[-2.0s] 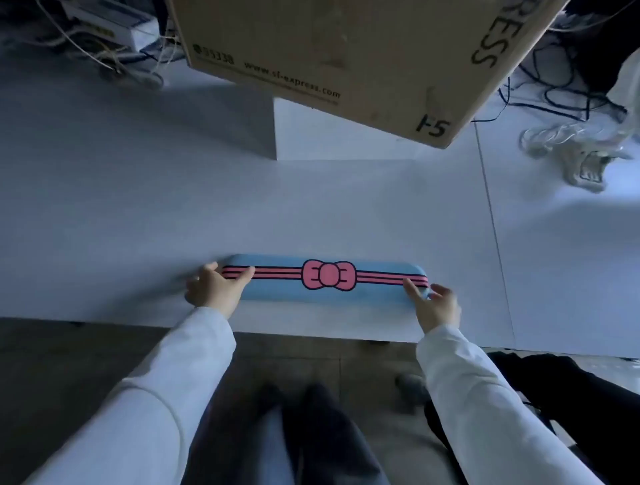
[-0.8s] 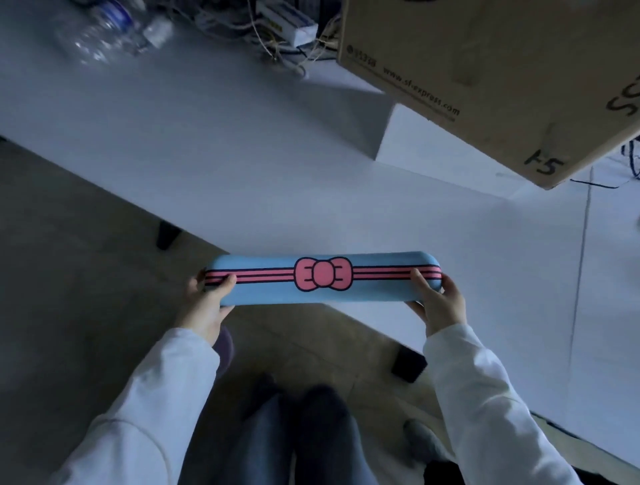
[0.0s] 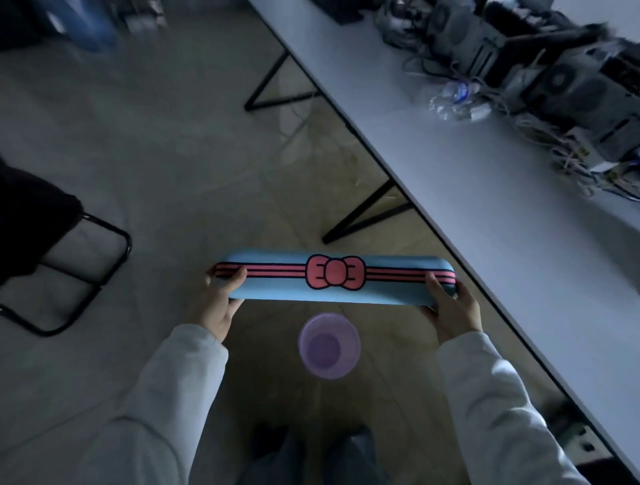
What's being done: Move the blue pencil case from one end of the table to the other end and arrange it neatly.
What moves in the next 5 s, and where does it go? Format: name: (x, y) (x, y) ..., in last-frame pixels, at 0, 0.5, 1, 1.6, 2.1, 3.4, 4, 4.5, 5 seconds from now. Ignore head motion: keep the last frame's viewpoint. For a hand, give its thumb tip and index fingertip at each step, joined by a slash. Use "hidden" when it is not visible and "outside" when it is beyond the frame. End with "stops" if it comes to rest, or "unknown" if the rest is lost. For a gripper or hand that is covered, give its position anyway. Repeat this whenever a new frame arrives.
blue pencil case with pink bow: (335, 276) (234, 200) (207, 109) (181, 30) (215, 0) outside outside (284, 1) (284, 5)
left hand: (246, 266)/(237, 259) (150, 208)/(143, 203) (132, 112)/(130, 116) (120, 24)/(120, 28) outside outside outside outside outside
right hand: (427, 273)/(432, 273) (312, 183)/(317, 183) (272, 91)/(279, 94) (239, 26)/(243, 26) (264, 1)/(268, 5) outside outside/(307, 6) (286, 8)/(287, 22) (287, 15)/(287, 32)

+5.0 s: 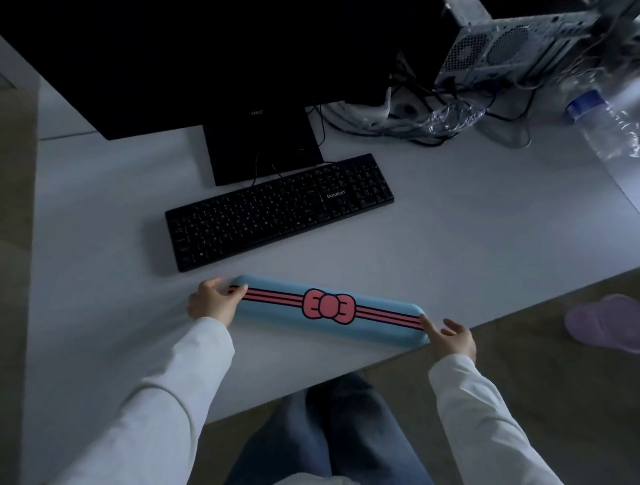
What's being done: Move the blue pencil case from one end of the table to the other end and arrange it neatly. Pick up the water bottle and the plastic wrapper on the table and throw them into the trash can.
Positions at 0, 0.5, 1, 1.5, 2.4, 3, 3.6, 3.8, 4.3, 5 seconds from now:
blue pencil case with pink bow: (328, 308) (329, 308) (319, 279) (316, 280) (315, 283) (307, 277) (307, 277) (307, 277) (307, 277) hidden
left hand: (245, 284)/(222, 281) (253, 295)/(235, 295) (241, 295)/(231, 305) (215, 296)/(201, 298) (274, 292)/(259, 267) (256, 289)/(248, 275) (499, 254)/(491, 243) (545, 240)/(535, 232) (570, 181)/(557, 178) (613, 119)/(579, 124)
right hand: (422, 312)/(442, 318) (411, 312)/(422, 314) (393, 248)/(403, 244) (394, 233)/(398, 227) (352, 267)/(346, 238) (433, 254)/(441, 234) (629, 273)/(628, 263) outside outside outside

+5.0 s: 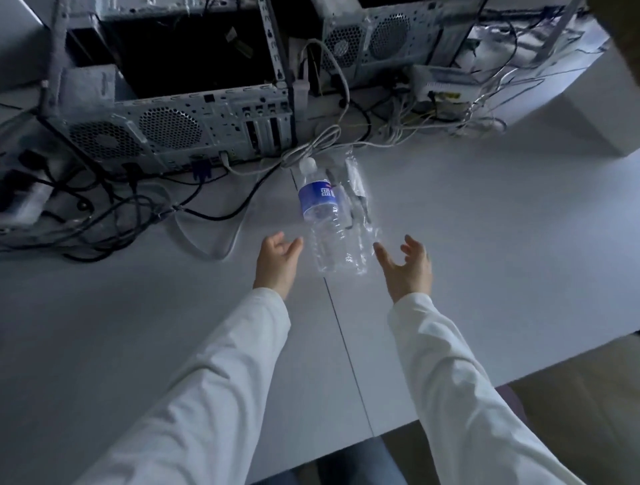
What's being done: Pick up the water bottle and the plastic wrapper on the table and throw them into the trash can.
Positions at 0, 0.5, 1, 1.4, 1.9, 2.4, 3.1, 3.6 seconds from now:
clear water bottle with blue label: (323, 217) (323, 213) (325, 214) (359, 236) (534, 326) outside (510, 425) (498, 424)
clear plastic wrapper: (356, 210) (356, 210) (367, 210) (420, 244) (613, 387) outside (534, 465) (504, 442)
left hand: (299, 238)/(282, 233) (345, 216)/(309, 219) (347, 220)/(323, 224) (378, 247)/(355, 244) (558, 346)/(507, 311) outside (526, 427)/(505, 414) (534, 406)/(525, 397)
right hand: (375, 244)/(404, 235) (350, 229)/(382, 213) (373, 226)/(375, 226) (420, 263)/(422, 261) (599, 392)/(596, 394) outside (534, 463)/(530, 466) (544, 433)/(547, 441)

